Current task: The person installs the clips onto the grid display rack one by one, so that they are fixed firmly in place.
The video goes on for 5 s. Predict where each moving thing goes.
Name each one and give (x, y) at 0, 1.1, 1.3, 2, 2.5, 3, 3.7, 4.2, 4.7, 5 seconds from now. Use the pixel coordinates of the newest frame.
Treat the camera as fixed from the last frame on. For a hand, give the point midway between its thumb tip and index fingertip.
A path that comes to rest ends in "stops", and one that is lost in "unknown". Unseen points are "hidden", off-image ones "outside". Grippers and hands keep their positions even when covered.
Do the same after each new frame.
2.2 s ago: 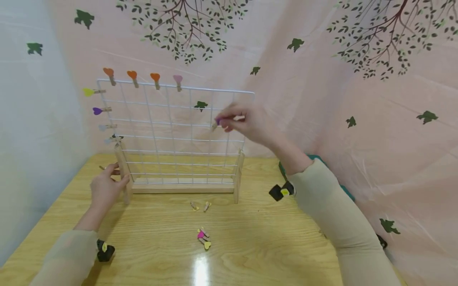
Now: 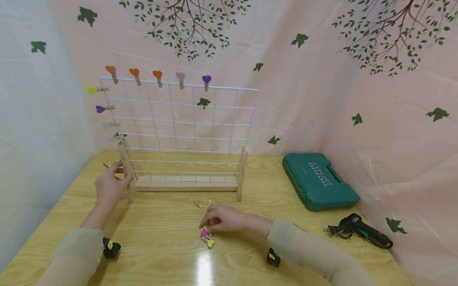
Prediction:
yellow heart clip: (205, 228) (214, 196) (220, 168) (239, 75) (230, 79) (228, 82) stops
magenta heart clip: (205, 234) (205, 234) (205, 234) (205, 234) (205, 234) (205, 234) (205, 234) (204, 233) (206, 228) (213, 202)
right hand: (204, 228) (216, 196) (220, 170) (236, 73) (229, 72) (226, 75) (205, 185) (201, 234) (205, 229) (213, 201)

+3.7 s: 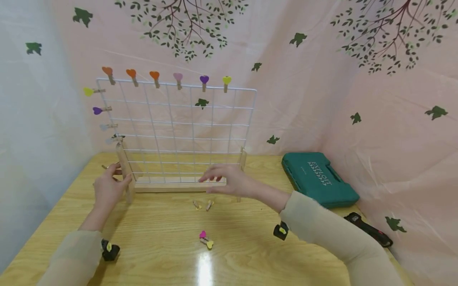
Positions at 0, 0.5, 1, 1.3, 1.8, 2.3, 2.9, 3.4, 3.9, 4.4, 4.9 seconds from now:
magenta heart clip: (203, 235) (203, 234) (205, 230) (212, 204) (241, 118) (248, 82) stops
right hand: (204, 186) (200, 235) (205, 230) (212, 202) (240, 116) (248, 75) (246, 77) (226, 124) (208, 188) (209, 205) (211, 202)

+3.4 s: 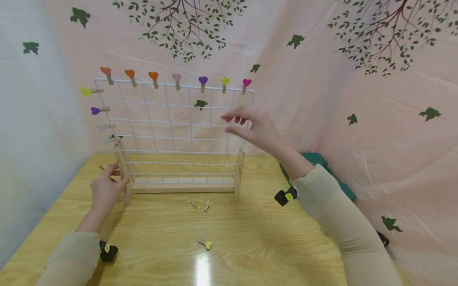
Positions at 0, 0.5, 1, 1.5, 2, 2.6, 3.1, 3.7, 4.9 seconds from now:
yellow heart clip: (208, 206) (208, 206) (208, 205) (210, 201) (229, 162) (264, 107) (257, 104) stops
right hand: (225, 125) (206, 189) (208, 206) (210, 202) (230, 161) (268, 107) (261, 103) (259, 103) (206, 239)

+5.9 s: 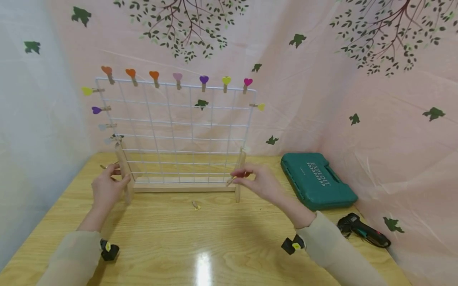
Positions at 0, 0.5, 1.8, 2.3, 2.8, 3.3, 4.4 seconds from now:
yellow heart clip: (232, 180) (255, 140) (254, 123) stops
yellow heart clip: (196, 205) (196, 205) (196, 205) (196, 205) (196, 206) (207, 210) (259, 137)
right hand: (233, 180) (259, 139) (241, 140) (200, 195) (196, 213) (206, 210) (264, 138)

